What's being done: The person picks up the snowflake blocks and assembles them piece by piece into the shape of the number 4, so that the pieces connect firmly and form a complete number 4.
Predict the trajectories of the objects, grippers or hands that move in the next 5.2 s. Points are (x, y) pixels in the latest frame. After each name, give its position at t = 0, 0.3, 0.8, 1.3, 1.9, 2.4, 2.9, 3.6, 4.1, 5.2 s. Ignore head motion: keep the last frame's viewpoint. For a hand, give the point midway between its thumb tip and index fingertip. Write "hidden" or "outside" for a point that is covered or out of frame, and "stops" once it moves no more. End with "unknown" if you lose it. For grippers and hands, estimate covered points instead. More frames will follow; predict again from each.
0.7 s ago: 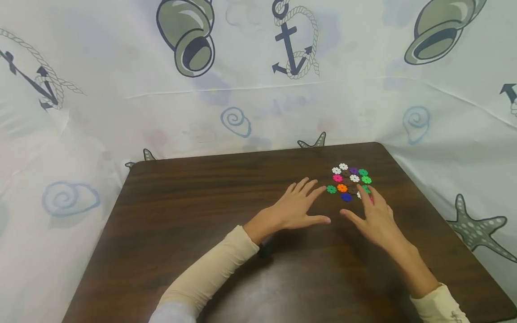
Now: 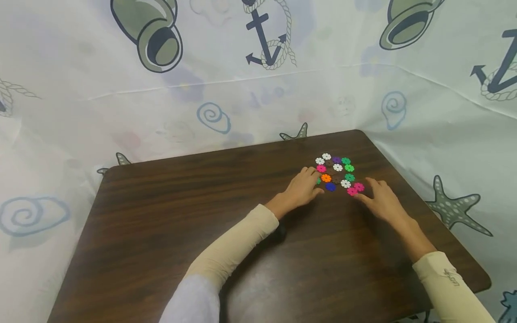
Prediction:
green snowflake block: (318, 180) (318, 180) (314, 179) (302, 180) (259, 174) (230, 175) (214, 173) (221, 168) stops
pink snowflake block: (359, 187) (359, 187) (360, 186) (350, 189) (293, 177) (251, 170) (233, 167) (235, 164) (233, 167) (231, 169)
left hand: (316, 184) (311, 178) (310, 179) (297, 181) (255, 174) (229, 176) (215, 175) (221, 169) stops
right hand: (353, 187) (353, 186) (354, 185) (345, 186) (291, 176) (251, 167) (235, 163) (237, 162) (234, 163) (230, 165)

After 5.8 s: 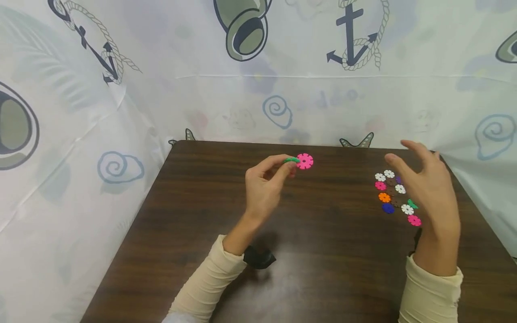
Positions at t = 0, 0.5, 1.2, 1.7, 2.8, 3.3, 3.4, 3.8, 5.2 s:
green snowflake block: (292, 161) (289, 158) (291, 158) (291, 159) (294, 162) (296, 163) (296, 164) (297, 165) (288, 177)
pink snowflake block: (305, 161) (303, 159) (304, 159) (304, 160) (307, 163) (309, 165) (310, 166) (311, 167) (302, 173)
lime green snowflake block: (416, 193) (416, 193) (416, 193) (413, 192) (336, 160) (328, 163) (327, 163) (321, 165) (308, 174)
left hand: (289, 162) (286, 160) (288, 161) (287, 162) (290, 165) (292, 167) (292, 167) (293, 168) (297, 172)
right hand: (389, 149) (445, 169) (416, 186) (410, 191) (337, 157) (330, 159) (330, 159) (323, 163) (309, 171)

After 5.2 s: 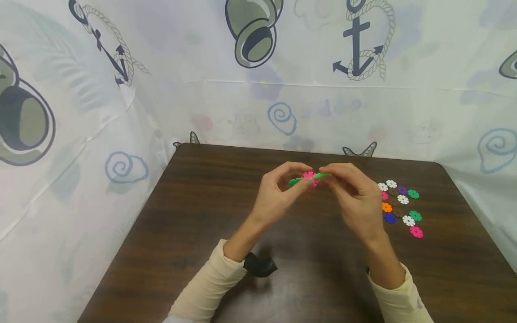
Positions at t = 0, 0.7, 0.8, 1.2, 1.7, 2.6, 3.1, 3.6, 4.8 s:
green snowflake block: (295, 181) (292, 182) (292, 182) (292, 182) (291, 181) (282, 177) stops
pink snowflake block: (309, 178) (306, 178) (306, 177) (307, 178) (305, 176) (295, 170) stops
lime green snowflake block: (322, 175) (320, 174) (319, 175) (320, 175) (319, 174) (308, 167) (304, 165) (305, 167) (307, 168)
green snowflake block: (414, 194) (414, 194) (414, 194) (414, 194) (414, 194) (414, 194) (412, 197) (413, 194) (418, 179)
left hand: (304, 176) (305, 176) (305, 176) (306, 177) (304, 175) (294, 169) stops
right hand: (316, 176) (413, 152) (426, 159) (444, 177) (437, 195) (413, 191) (410, 196) (411, 191) (412, 179)

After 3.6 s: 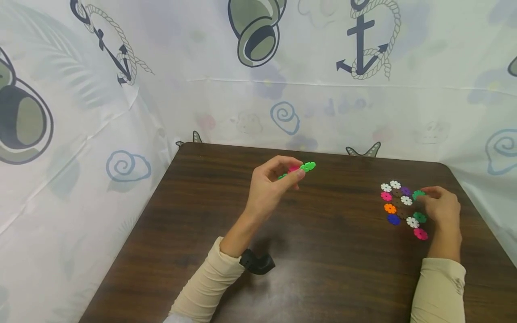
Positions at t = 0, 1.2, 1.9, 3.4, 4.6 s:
green snowflake block: (418, 195) (423, 179) (422, 177) (410, 170) (405, 167)
right hand: (416, 192) (417, 179) (417, 176) (404, 170) (400, 166)

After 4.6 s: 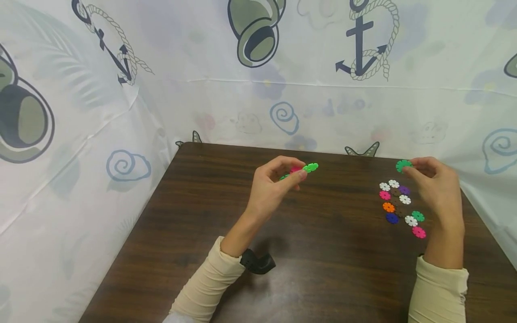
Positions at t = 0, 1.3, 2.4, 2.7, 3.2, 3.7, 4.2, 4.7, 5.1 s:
pink snowflake block: (297, 169) (298, 170) (300, 170) (301, 172) (302, 176) (305, 177) (304, 175) (297, 179) (298, 180)
lime green snowflake block: (311, 168) (312, 168) (313, 170) (315, 172) (318, 176) (320, 179) (318, 178) (310, 177) (312, 177)
green snowflake block: (403, 166) (399, 162) (367, 169) (352, 173) (335, 176) (334, 179) (329, 178) (323, 178) (325, 180)
left hand: (298, 171) (298, 172) (299, 173) (301, 175) (305, 179) stops
right hand: (398, 166) (396, 163) (362, 175) (347, 176) (331, 175) (329, 176) (325, 174) (384, 155) (458, 162)

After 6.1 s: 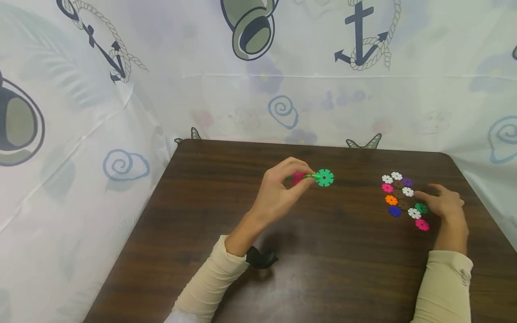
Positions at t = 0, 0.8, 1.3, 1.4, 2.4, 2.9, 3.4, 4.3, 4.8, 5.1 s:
white snowflake block: (408, 191) (411, 192) (414, 173) (413, 171) (408, 161) (401, 160) (399, 162) (390, 167) (386, 172) (377, 178)
right hand: (417, 187) (408, 189) (408, 169) (407, 168) (398, 157) (393, 158) (389, 159) (381, 162) (376, 166) (369, 169)

